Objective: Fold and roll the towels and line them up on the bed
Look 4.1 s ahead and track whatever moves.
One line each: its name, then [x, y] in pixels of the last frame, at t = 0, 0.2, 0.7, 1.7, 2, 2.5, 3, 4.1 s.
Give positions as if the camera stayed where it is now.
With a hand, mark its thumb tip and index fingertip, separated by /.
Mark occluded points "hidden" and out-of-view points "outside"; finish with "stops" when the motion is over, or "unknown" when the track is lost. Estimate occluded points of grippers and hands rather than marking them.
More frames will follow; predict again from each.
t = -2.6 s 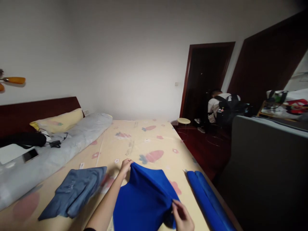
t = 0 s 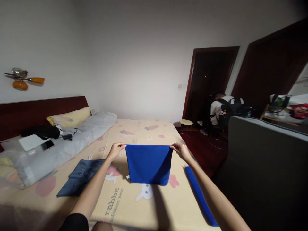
bright blue towel: [149, 164] [149, 163] [148, 150] [150, 195] stops
left hand: [127, 146]/[126, 147] [128, 142]/[126, 144] [131, 133]/[129, 134] [124, 220]/[127, 222] [138, 210]/[143, 201] [134, 218]/[137, 204] [147, 207]/[149, 195] [139, 190]/[141, 180]
right hand: [169, 146]/[171, 148] [169, 142]/[170, 145] [167, 133]/[167, 136] [177, 223]/[176, 221] [161, 212]/[156, 203] [169, 228]/[168, 212] [152, 208]/[150, 196] [158, 193]/[159, 183]

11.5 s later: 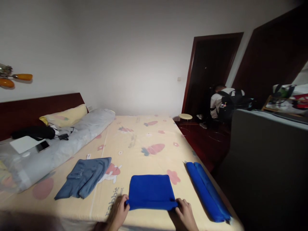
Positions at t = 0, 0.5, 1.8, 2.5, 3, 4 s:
bright blue towel: [152, 192] [151, 192] [151, 199] [151, 198] [149, 203] [150, 197]
left hand: [125, 204]/[129, 200] [139, 204]/[144, 197] [128, 203]/[133, 193] [129, 210]/[135, 198] [130, 202]/[133, 196] [134, 208]/[142, 191]
right hand: [176, 206]/[174, 203] [163, 206]/[158, 197] [173, 200]/[169, 192] [176, 210]/[168, 198] [169, 198]/[166, 194] [168, 204]/[162, 191]

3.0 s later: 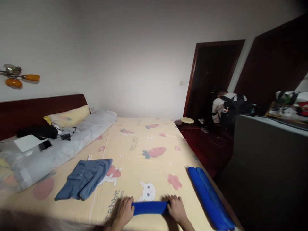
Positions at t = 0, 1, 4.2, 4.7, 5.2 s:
bright blue towel: [150, 208] [151, 201] [155, 203] [189, 157] [211, 190]
left hand: [130, 206]/[133, 199] [134, 212]/[142, 194] [156, 226]/[153, 210] [150, 226]/[150, 206] [149, 226]/[149, 210]
right hand: [170, 203]/[167, 199] [170, 209]/[163, 196] [158, 198]/[155, 185] [193, 150]/[188, 145] [225, 215]/[221, 207]

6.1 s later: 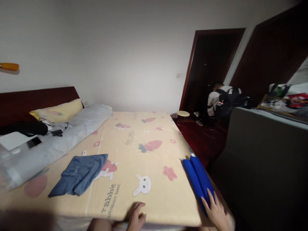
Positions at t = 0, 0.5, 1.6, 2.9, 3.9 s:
gray-blue towel: [80, 174] [80, 174] [80, 173] [139, 204] [144, 209]
left hand: [144, 215]/[146, 205] [144, 214]/[146, 206] [85, 193]/[88, 189] [156, 193]/[153, 192] [152, 187]/[146, 191]
right hand: [204, 197]/[208, 188] [199, 199]/[213, 191] [202, 198]/[214, 192] [159, 196]/[157, 195] [161, 192]/[159, 193]

